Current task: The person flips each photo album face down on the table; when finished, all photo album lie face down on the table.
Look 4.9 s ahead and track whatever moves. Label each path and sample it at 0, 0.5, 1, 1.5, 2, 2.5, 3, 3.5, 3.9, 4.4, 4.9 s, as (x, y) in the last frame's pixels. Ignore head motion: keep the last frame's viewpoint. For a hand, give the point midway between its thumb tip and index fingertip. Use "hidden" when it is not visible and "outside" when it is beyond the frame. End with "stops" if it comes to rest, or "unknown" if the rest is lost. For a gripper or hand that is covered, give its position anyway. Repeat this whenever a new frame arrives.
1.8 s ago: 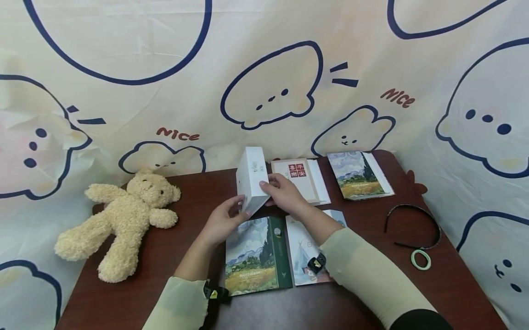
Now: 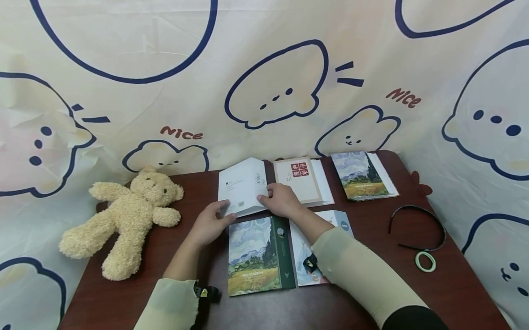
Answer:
left hand: (226, 207) (226, 209) (227, 210) (234, 202) (248, 194) (265, 189) (275, 190) (277, 190) (279, 189) (278, 188) (273, 186)
right hand: (257, 192) (257, 194) (259, 198) (264, 190) (276, 188) (292, 188) (302, 188) (309, 189) (310, 190) (309, 192) (304, 191)

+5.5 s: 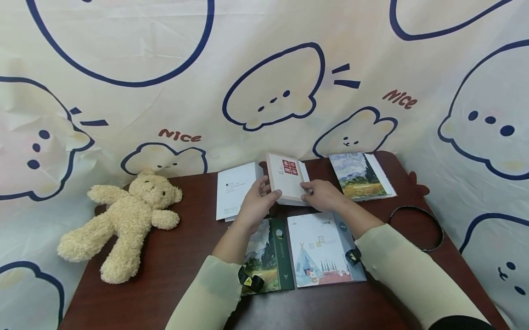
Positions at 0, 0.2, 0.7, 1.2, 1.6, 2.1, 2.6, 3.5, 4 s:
beige photo album with red characters: (289, 180) (287, 179) (283, 177) (280, 176) (278, 175) (278, 175) (290, 173) (300, 175) (302, 177)
left hand: (268, 183) (268, 182) (270, 180) (270, 178) (272, 177) (273, 178) (284, 182) (294, 191) (295, 194)
right hand: (296, 190) (293, 190) (290, 190) (284, 191) (280, 192) (281, 182) (293, 168) (310, 172) (316, 178)

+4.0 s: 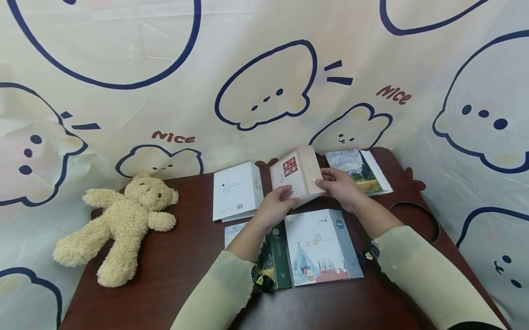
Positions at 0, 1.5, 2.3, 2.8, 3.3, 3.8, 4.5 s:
beige photo album with red characters: (297, 176) (287, 182) stops
left hand: (290, 193) (285, 194) (302, 191) (323, 189) (335, 189) (341, 189) (343, 192)
right hand: (312, 176) (309, 188) (320, 184) (342, 182) (361, 180) (368, 180) (368, 183)

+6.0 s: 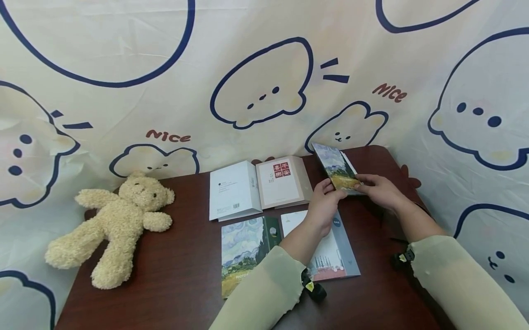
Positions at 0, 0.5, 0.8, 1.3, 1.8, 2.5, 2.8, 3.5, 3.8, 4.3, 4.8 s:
green photo album with landscape painting: (338, 169) (333, 167) (330, 166) (327, 165) (326, 162) (330, 162) (332, 162) (338, 167) (339, 170) (338, 173) (336, 175)
left hand: (333, 184) (332, 180) (332, 178) (331, 177) (328, 177) (328, 182) (329, 183) (334, 189) (332, 191) (332, 193) (334, 198)
right hand: (350, 180) (345, 181) (343, 181) (337, 181) (333, 181) (338, 170) (344, 167) (350, 174) (353, 175) (359, 181) (360, 185)

